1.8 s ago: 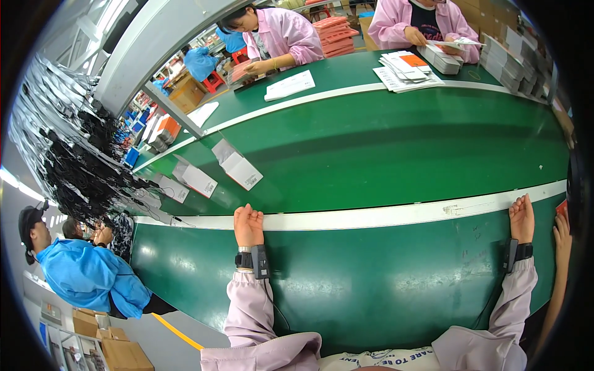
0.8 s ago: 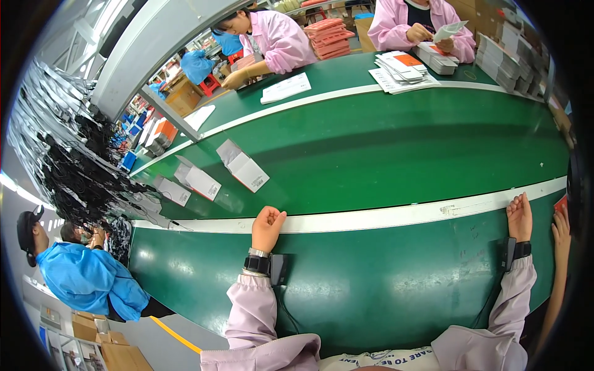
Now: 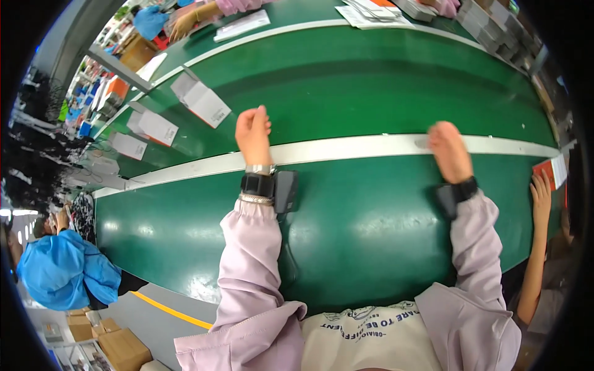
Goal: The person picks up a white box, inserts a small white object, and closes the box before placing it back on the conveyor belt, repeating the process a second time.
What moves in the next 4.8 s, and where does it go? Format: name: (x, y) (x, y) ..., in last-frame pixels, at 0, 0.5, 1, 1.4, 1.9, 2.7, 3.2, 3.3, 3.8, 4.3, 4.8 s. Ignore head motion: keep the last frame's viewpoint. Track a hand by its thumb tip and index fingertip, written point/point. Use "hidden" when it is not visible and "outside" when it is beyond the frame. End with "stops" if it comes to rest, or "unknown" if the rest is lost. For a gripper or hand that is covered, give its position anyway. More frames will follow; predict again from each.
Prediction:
white and orange box: (203, 101) (203, 101) (203, 101) (203, 101) (208, 102) (314, 153) (312, 168) (314, 176) (304, 183) (299, 186) (387, 157)
left hand: (259, 108)/(260, 112) (337, 88)/(328, 94) (338, 103)/(335, 102) (219, 114)/(217, 113) (215, 106)/(194, 102) (276, 151)/(281, 135) (306, 163)/(303, 131) (302, 165)/(301, 142) (275, 191)/(295, 153) (291, 185)/(296, 157) (175, 135)/(173, 133)
right hand: (443, 129)/(440, 129) (321, 207)/(326, 168) (323, 202)/(320, 173) (415, 130)/(395, 134) (412, 130)/(400, 135) (356, 166)/(357, 136) (339, 161)/(334, 126) (336, 169)/(333, 134) (319, 197)/(322, 165) (309, 209)/(307, 196) (401, 171)/(408, 165)

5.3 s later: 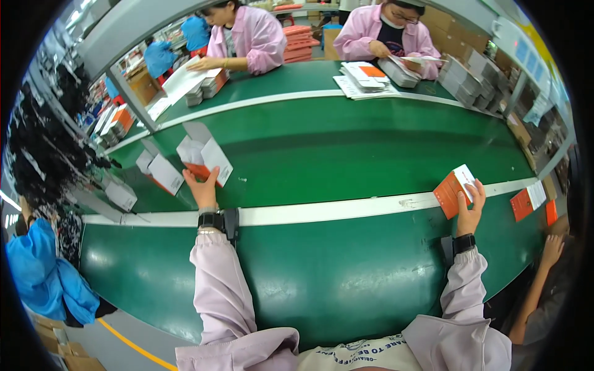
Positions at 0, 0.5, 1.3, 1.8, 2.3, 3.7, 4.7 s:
white and orange box: (456, 191) (521, 204) stops
white and orange box: (205, 158) (219, 160) (394, 203) (402, 215) (410, 217) (435, 199) (465, 205)
white and orange box: (162, 173) (162, 173) (162, 173) (162, 173) (162, 173) (193, 164) (304, 183)
left hand: (216, 168)/(186, 169) (225, 171)/(199, 164) (359, 224)/(353, 191) (360, 215)/(360, 199) (356, 220)/(360, 212) (208, 177)/(192, 179) (317, 212)/(276, 184)
right hand: (462, 194)/(467, 186) (447, 202)/(450, 200) (378, 231)/(390, 184) (374, 236)/(389, 217) (380, 241)/(392, 215) (444, 210)/(449, 197) (345, 227)/(361, 199)

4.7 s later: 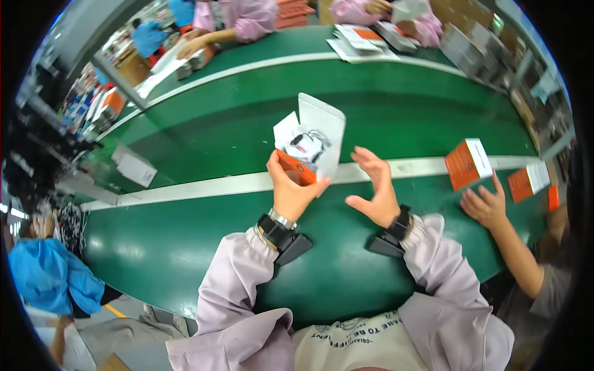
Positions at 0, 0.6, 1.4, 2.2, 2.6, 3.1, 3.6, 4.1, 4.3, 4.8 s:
white and orange box: (308, 147) (362, 175) (359, 184) (356, 191) (434, 166) (460, 169) stops
white and orange box: (135, 168) (135, 168) (135, 168) (135, 168) (135, 168) (135, 168) (148, 161) (240, 148) (317, 162) (381, 169)
left hand: (321, 176)/(277, 149) (353, 180)/(332, 158) (354, 189)/(351, 168) (355, 180)/(354, 168) (250, 162)/(242, 157) (170, 165)/(146, 180) (173, 158)/(147, 162) (269, 167)/(227, 150) (320, 197)/(284, 167) (338, 194)/(334, 169)
right hand: (352, 192)/(368, 163) (368, 192)/(381, 168) (369, 195)/(372, 177) (369, 200)/(368, 192) (443, 173)/(447, 166) (461, 193)/(466, 186) (414, 179)/(413, 180) (370, 194)/(371, 183) (360, 211)/(368, 169) (364, 205)/(378, 167)

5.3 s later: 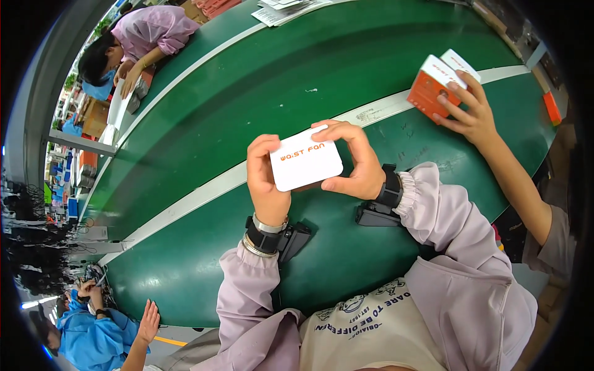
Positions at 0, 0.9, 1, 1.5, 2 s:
white and orange box: (305, 160) (306, 159) (301, 160) (455, 104) (472, 101)
left hand: (291, 165)/(280, 149) (295, 176)/(294, 162) (289, 169)/(288, 157) (167, 196)/(169, 192) (167, 192)/(169, 190)
right hand: (324, 177)/(328, 148) (324, 181)/(318, 171) (320, 183)/(319, 172) (461, 107)/(468, 98) (445, 99)/(445, 94)

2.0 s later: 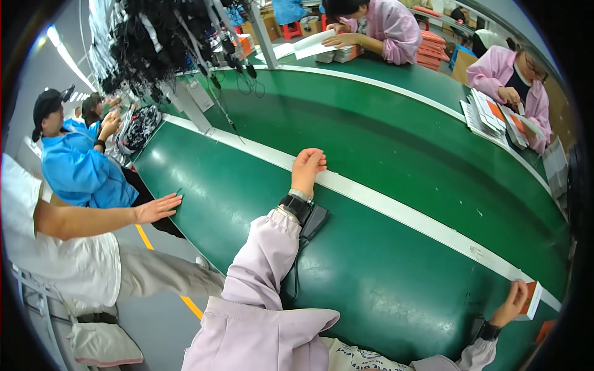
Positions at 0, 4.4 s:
right hand: (519, 286)/(521, 284) (499, 270)/(498, 271)

